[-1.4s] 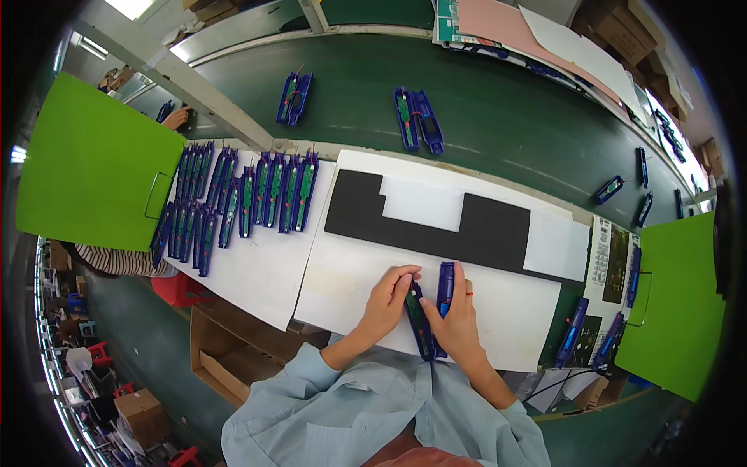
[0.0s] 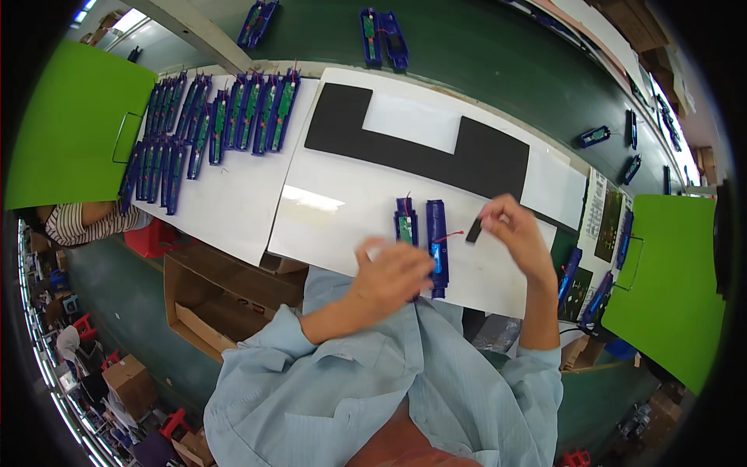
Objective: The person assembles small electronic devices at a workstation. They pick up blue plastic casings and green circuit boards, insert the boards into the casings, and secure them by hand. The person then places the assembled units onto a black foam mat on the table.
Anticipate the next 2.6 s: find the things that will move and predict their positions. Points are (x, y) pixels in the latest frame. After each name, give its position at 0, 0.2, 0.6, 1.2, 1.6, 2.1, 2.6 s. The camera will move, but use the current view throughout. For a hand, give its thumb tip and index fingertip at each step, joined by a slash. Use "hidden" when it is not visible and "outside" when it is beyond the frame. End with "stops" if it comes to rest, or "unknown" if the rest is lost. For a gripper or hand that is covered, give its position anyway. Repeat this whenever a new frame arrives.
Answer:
small black foam strip: (474, 230) (448, 264) (444, 267) (441, 264) (445, 266) (445, 266) hidden
left hand: (422, 279)/(427, 254) (429, 305)/(439, 288) (424, 301)/(439, 291) (423, 300)/(437, 290) (417, 296)/(431, 288) (419, 237)/(428, 229) (418, 256)/(412, 244)
right hand: (480, 221)/(477, 216) (456, 256)/(454, 249) (444, 254)/(445, 247) (452, 249)/(453, 226) (445, 234)/(441, 228) (434, 240)/(434, 236) (430, 243)/(432, 237)

